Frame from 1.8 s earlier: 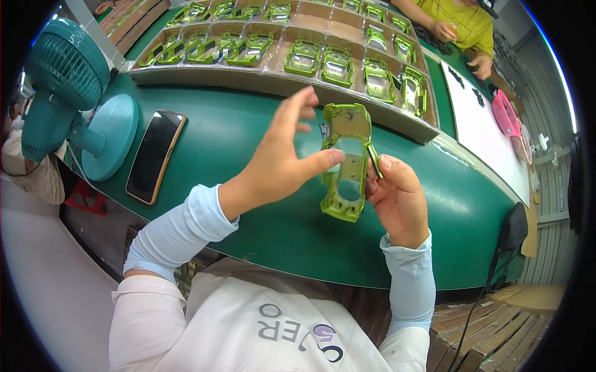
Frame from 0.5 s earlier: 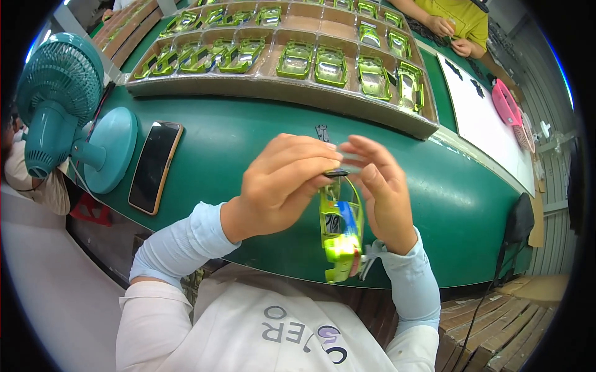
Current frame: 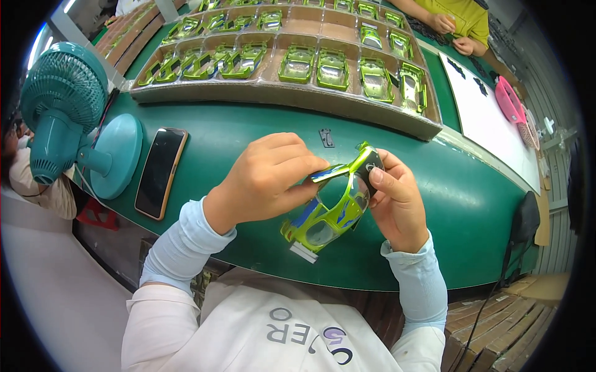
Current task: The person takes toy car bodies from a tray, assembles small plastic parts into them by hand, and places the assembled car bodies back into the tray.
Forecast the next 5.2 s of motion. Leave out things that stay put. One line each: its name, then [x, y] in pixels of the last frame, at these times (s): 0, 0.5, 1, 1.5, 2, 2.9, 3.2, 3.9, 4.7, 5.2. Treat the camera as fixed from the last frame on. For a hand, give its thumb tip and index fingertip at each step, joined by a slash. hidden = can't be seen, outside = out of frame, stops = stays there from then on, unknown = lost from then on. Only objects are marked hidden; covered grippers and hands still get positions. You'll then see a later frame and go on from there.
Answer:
green toy car body: [333, 203] [326, 200] [333, 203] [343, 200] [343, 201] [328, 235] [331, 237] [334, 234] [322, 183] [334, 178]
left hand: [314, 180]/[323, 167] [311, 180]/[322, 168] [322, 162]/[326, 170] [332, 165]/[339, 184] [320, 158]/[337, 174] [329, 204]/[334, 190] [332, 202]/[334, 191] [324, 195]/[336, 187] [304, 150]/[305, 133] [308, 141]/[331, 162]
right hand: [375, 168]/[361, 151] [359, 183]/[359, 161] [374, 179]/[366, 156] [380, 171]/[370, 153] [388, 163]/[374, 149] [351, 201]/[352, 190] [349, 201]/[351, 191] [352, 196]/[353, 190] [365, 167]/[341, 165] [369, 166]/[352, 155]

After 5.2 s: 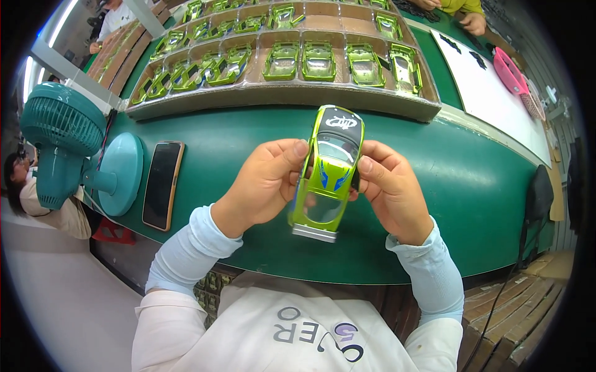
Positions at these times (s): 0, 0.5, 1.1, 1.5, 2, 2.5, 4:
green toy car body: [328, 173] [324, 170] [336, 180] [340, 170] [332, 31] [318, 23] [321, 18]
left hand: [296, 138]/[323, 157] [291, 135]/[320, 146] [308, 151]/[338, 163] [309, 143]/[335, 156] [265, 105]/[276, 102] [292, 144]/[296, 142] [286, 195]/[276, 150]
right hand: [362, 156]/[346, 147] [360, 168]/[336, 148] [382, 162]/[357, 172] [374, 156]/[340, 153] [394, 26]/[372, 17] [341, 37]/[337, 37] [412, 185]/[407, 177]

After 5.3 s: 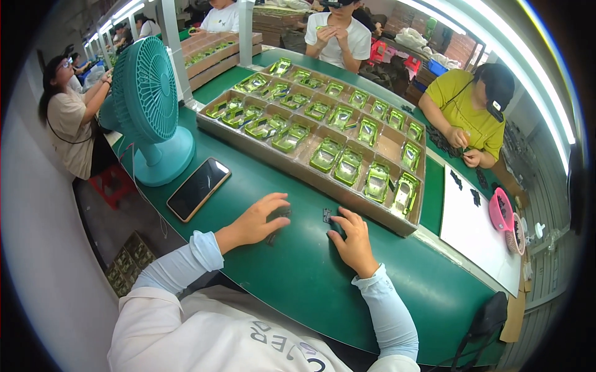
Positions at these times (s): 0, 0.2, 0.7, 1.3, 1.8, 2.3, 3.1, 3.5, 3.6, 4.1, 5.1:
left hand: [286, 224]/[287, 207] [285, 195]/[283, 183] [272, 94]/[269, 92] [278, 97]/[274, 93] [281, 95]/[273, 92] [354, 129]/[348, 123] [348, 125]/[346, 117] [354, 123]/[356, 114] [366, 141]/[374, 134] [370, 191]/[382, 195] [297, 122]/[295, 118]
right hand: [331, 234]/[334, 217] [331, 233]/[334, 219] [332, 236]/[335, 224] [335, 240]/[337, 228] [334, 239]/[336, 228] stops

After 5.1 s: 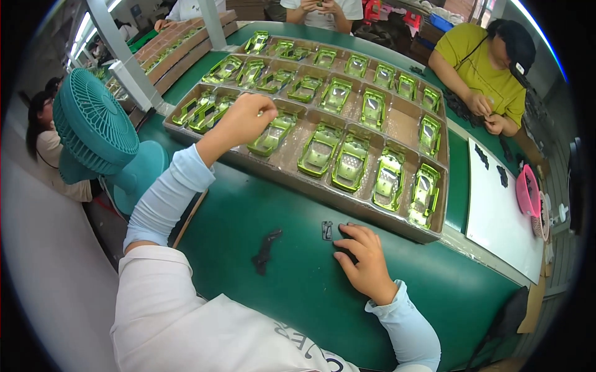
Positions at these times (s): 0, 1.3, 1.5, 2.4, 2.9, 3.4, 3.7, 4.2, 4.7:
green toy car body: [273, 133] [297, 142] [298, 157] [233, 119] [281, 129] [270, 136] [270, 131] stops
left hand: [275, 111]/[274, 106] [266, 140]/[268, 133] [267, 146]/[265, 137] [239, 133]/[263, 139] [263, 121]/[256, 125] [261, 124]/[255, 125] [269, 121]/[257, 120] [253, 75]/[244, 67] [269, 52]/[261, 54]
right hand: [339, 255]/[339, 244] [339, 256]/[340, 245] [339, 256]/[339, 245] [340, 257]/[340, 246] [338, 257]/[338, 246] [335, 253]/[335, 242] [339, 247]/[339, 237] [345, 244]/[345, 237] [354, 248]/[354, 243]

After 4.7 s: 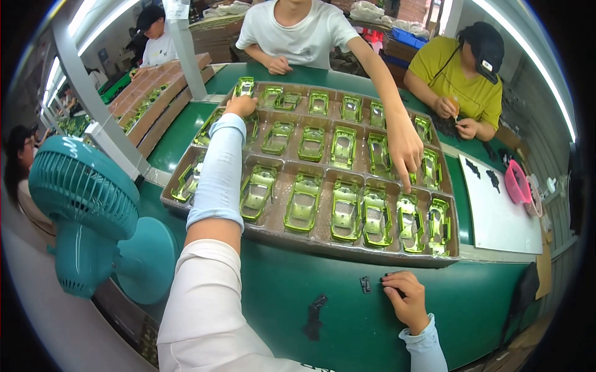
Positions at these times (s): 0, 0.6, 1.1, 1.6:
cardboard compartment tray of car bodies: [318, 153] [317, 154] [318, 152] [345, 136]
left hand: [256, 99]/[246, 101] [222, 105]/[206, 106] [215, 118]/[205, 125] [224, 72]/[218, 83]
right hand: [386, 288]/[386, 284] [467, 245]/[470, 239] [442, 197]/[433, 200] [471, 223]/[461, 218]

